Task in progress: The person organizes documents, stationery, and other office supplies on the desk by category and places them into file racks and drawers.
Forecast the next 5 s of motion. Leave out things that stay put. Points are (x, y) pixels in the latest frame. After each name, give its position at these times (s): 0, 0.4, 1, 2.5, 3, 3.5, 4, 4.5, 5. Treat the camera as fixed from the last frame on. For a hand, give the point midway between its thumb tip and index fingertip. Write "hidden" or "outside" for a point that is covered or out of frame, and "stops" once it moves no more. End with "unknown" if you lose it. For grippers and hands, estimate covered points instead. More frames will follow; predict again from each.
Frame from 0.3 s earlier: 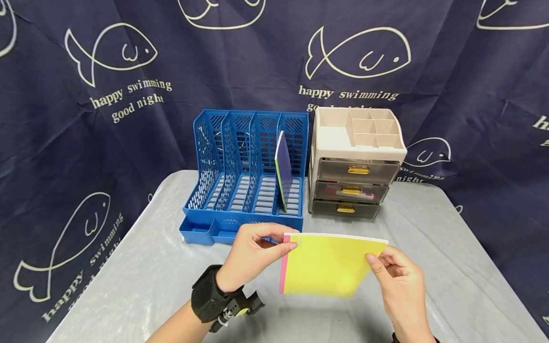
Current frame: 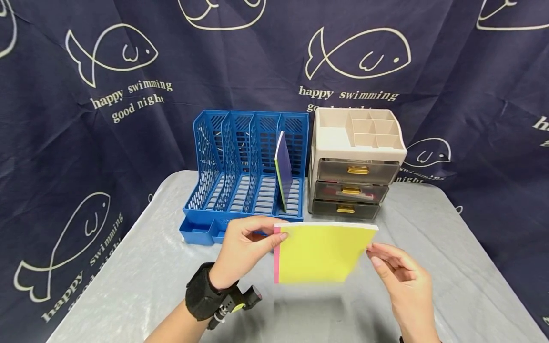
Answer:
yellow notebook with pink spine: (321, 252) (297, 208) (274, 172) (283, 167) stops
left hand: (283, 233) (259, 202) (246, 165) (270, 161) (271, 164) stops
right hand: (372, 254) (372, 262) (363, 273) (359, 285) (358, 283) stops

